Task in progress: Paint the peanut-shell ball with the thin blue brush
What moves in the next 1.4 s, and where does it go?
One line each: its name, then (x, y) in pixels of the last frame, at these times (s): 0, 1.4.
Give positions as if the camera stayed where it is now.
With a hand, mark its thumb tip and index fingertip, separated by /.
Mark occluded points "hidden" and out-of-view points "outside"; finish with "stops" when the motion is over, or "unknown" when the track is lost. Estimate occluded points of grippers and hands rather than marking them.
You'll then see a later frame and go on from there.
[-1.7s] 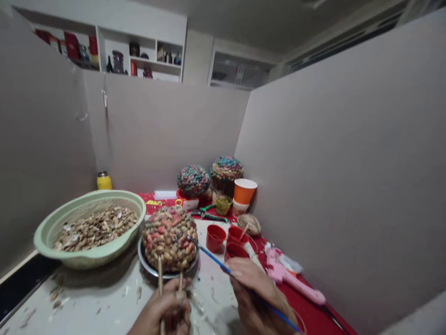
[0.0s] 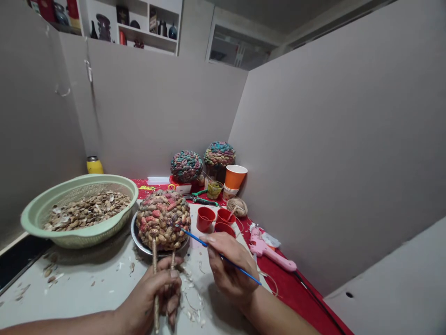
thin blue paintbrush: (217, 253) (223, 263)

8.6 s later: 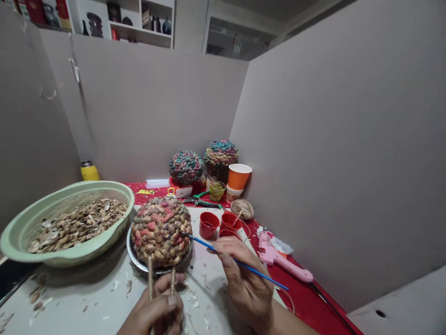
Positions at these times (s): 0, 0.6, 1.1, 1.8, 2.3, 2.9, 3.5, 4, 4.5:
thin blue paintbrush: (234, 261) (234, 261) (223, 275) (229, 286) (222, 275) (298, 242) (248, 240) (263, 242) (265, 237)
right hand: (223, 256)/(214, 252) (221, 256)/(210, 252) (216, 268)/(203, 265) (217, 279)/(201, 272) (213, 268)/(202, 264) (281, 235)/(273, 237) (236, 241)/(236, 245) (262, 236)/(260, 238) (265, 230)/(266, 233)

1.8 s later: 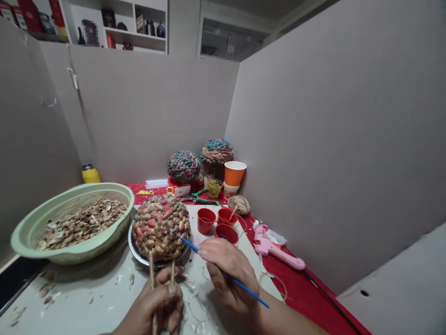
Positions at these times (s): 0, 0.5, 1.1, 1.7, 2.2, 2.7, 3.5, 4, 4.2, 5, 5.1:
thin blue paintbrush: (220, 268) (214, 259) (282, 228) (242, 231) (256, 232) (256, 226) (207, 260) (205, 271) (209, 263) (214, 280) (209, 271)
right hand: (210, 263)/(195, 257) (207, 254)/(196, 251) (268, 223)/(261, 225) (231, 233)/(231, 237) (254, 226)/(254, 229) (254, 219)/(258, 223) (194, 253)/(188, 255) (195, 263)/(186, 265) (199, 259)/(191, 262) (209, 271)/(193, 271) (207, 270)/(192, 269)

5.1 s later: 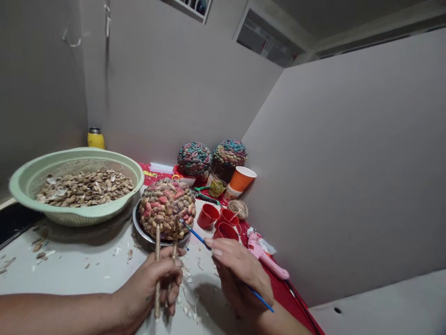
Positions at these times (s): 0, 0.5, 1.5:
thin blue paintbrush: (224, 263) (221, 262) (244, 237)
right hand: (219, 261)/(210, 258) (213, 256)/(205, 250) (237, 233)/(235, 229)

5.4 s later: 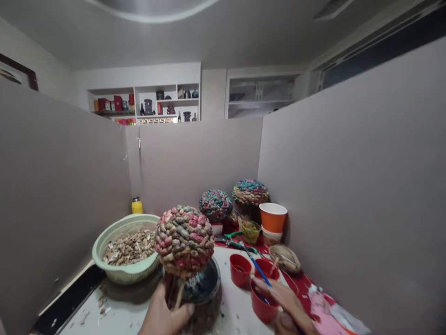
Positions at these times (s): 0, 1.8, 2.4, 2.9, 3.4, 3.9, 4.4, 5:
peanut-shell ball with stick legs: (184, 241) (196, 262) stops
thin blue paintbrush: (263, 275) hidden (266, 296) (272, 303) (281, 309) (286, 297) (310, 286) (308, 292)
left hand: (194, 301)/(186, 278) (182, 285)/(175, 299) (192, 309)/outside outside/(190, 332) outside outside outside outside

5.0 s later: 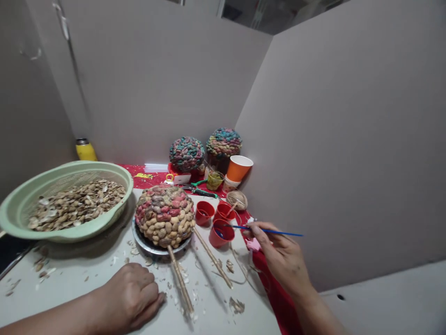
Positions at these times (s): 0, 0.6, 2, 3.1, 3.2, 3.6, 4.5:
thin blue paintbrush: (261, 230) (240, 227) (258, 228) (175, 185) (172, 189) (223, 199) (163, 223)
small red cup of blue paint: (222, 234) (222, 234) (243, 230) (152, 203) (150, 205) (144, 220) (137, 237)
left hand: (160, 292)/(151, 310) (158, 288)/(150, 310) (172, 258)/(188, 249) (164, 232)/(151, 170) (165, 233)/(156, 178) (160, 232)/(153, 201) (147, 249)/(137, 213)
right hand: (251, 228)/(245, 228) (222, 240)/(231, 216) (236, 234)/(248, 214) (153, 222)/(151, 174) (149, 227)/(149, 177) (203, 209)/(195, 183) (147, 229)/(148, 234)

